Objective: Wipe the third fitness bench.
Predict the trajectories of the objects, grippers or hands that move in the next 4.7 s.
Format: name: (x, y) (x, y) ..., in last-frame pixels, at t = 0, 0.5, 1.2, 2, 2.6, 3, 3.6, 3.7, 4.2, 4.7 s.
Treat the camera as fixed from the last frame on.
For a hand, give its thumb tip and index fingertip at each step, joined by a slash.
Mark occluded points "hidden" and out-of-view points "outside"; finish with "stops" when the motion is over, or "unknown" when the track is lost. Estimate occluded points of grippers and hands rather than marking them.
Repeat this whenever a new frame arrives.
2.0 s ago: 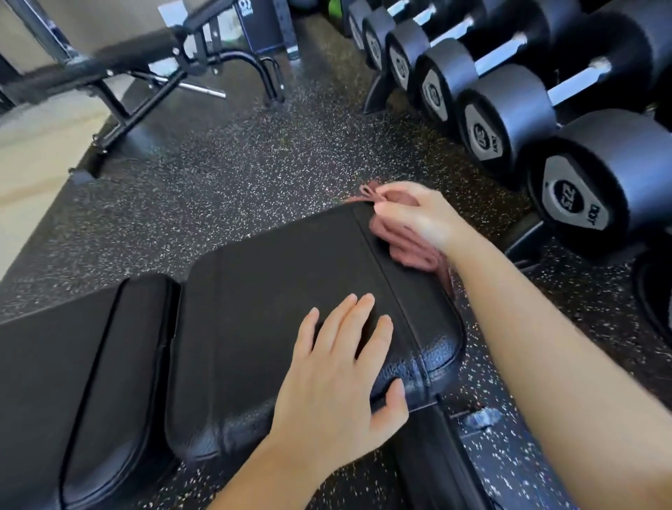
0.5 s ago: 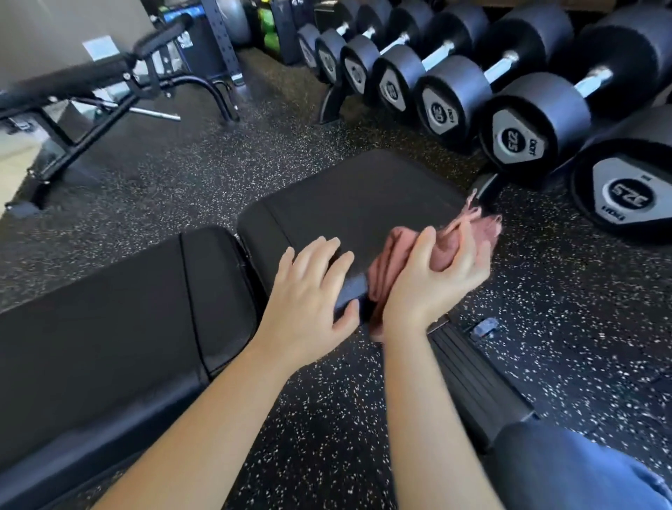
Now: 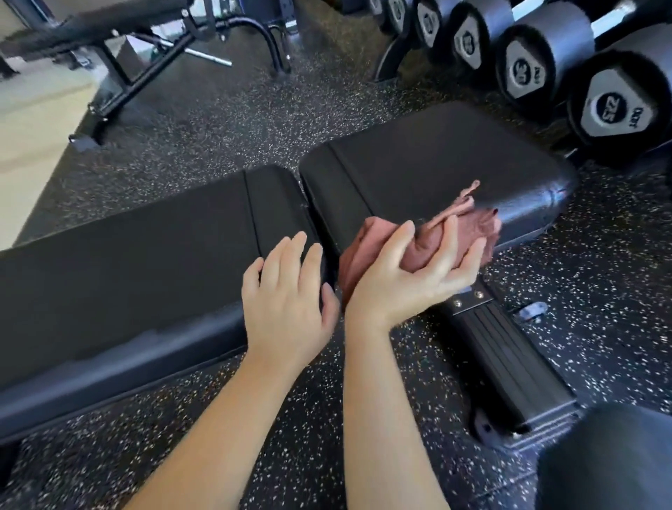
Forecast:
reddish-brown towel: hidden (382, 254) (287, 264) (285, 293) (274, 323) (251, 324) (211, 326) (154, 353) (84, 373) (131, 361)
left hand: (319, 281)/(309, 250) (243, 314)/(225, 280) (242, 314)/(224, 278) (183, 351)/(192, 304) (185, 367)/(188, 317) (136, 371)/(144, 325) (89, 387)/(92, 337) (69, 392)/(65, 344) (43, 413)/(36, 352) (36, 406)/(26, 354)

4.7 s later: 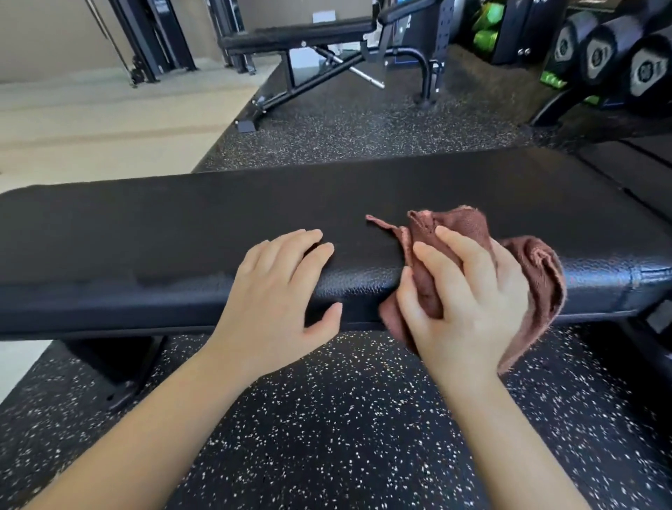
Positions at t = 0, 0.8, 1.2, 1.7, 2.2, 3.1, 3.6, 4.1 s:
reddish-brown towel: (472, 282) (273, 290) (359, 289) (292, 287) (202, 290) (46, 295) outside outside
left hand: (333, 300)/(321, 250) (193, 297)/(195, 260) (168, 298)/(173, 258) (128, 297)/(134, 260) (67, 309)/(76, 273) outside outside outside
right hand: (416, 254)/(423, 243) (214, 264)/(223, 251) (317, 254)/(329, 245) (243, 261)/(252, 247) (153, 277)/(165, 261) outside outside outside

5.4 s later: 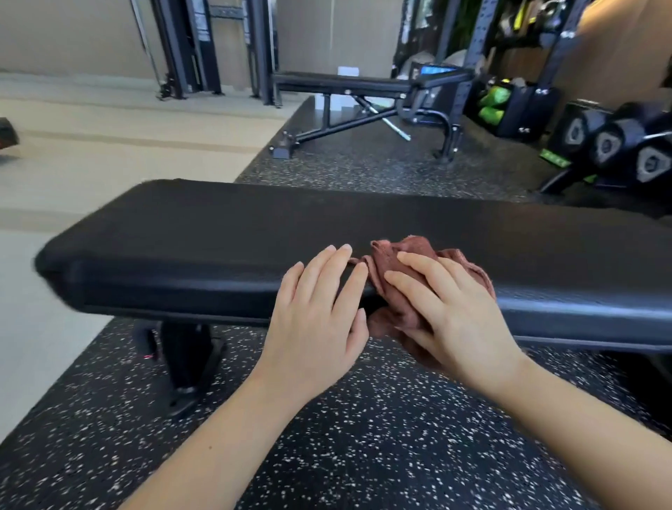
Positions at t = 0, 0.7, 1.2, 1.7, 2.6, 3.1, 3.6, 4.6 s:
reddish-brown towel: (420, 292) (535, 290) (644, 226) hidden hidden hidden hidden hidden
left hand: (354, 303)/(353, 266) (490, 320)/(488, 284) (630, 176)/(571, 173) unknown
right hand: (396, 315)/(393, 269) (517, 306)/(503, 273) (633, 274)/(603, 198) unknown

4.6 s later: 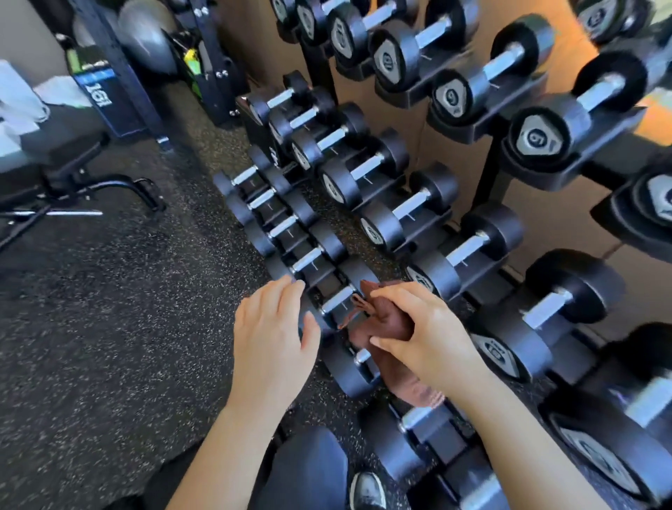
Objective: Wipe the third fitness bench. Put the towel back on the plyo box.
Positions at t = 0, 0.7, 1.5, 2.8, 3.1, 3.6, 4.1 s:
reddish-brown towel: (391, 339) (278, 222) (134, 116) (123, 37) (149, 35) (221, 42) (267, 76)
left hand: (305, 313)/(298, 291) (233, 214)/(232, 211) (100, 110)/(101, 112) (112, 43)/(112, 33) (137, 35)/(141, 29) (210, 26)/(217, 27) (259, 71)/(266, 67)
right hand: (371, 341)/(369, 293) (262, 224)/(256, 192) (123, 118)/(115, 97) (117, 39)/(121, 27) (144, 38)/(151, 27) (218, 42)/(228, 36) (264, 75)/(273, 72)

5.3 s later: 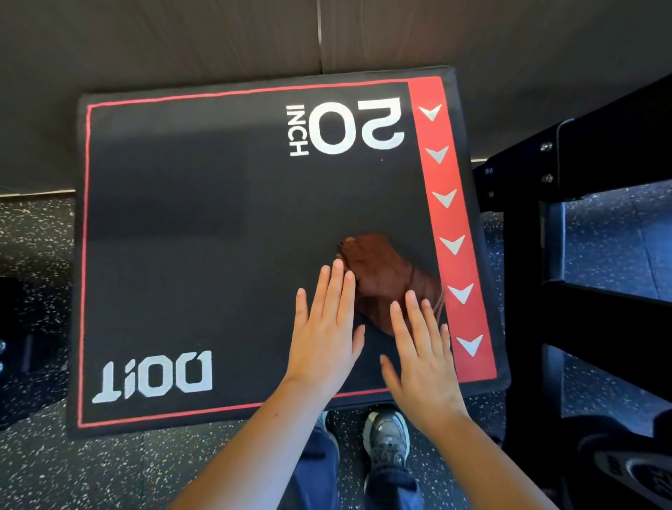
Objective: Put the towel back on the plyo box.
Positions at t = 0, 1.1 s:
reddish-brown towel: (386, 280) (378, 136)
left hand: (358, 328)/(342, 277) (372, 192)/(364, 154)
right hand: (384, 365)/(395, 304) (376, 184)/(378, 145)

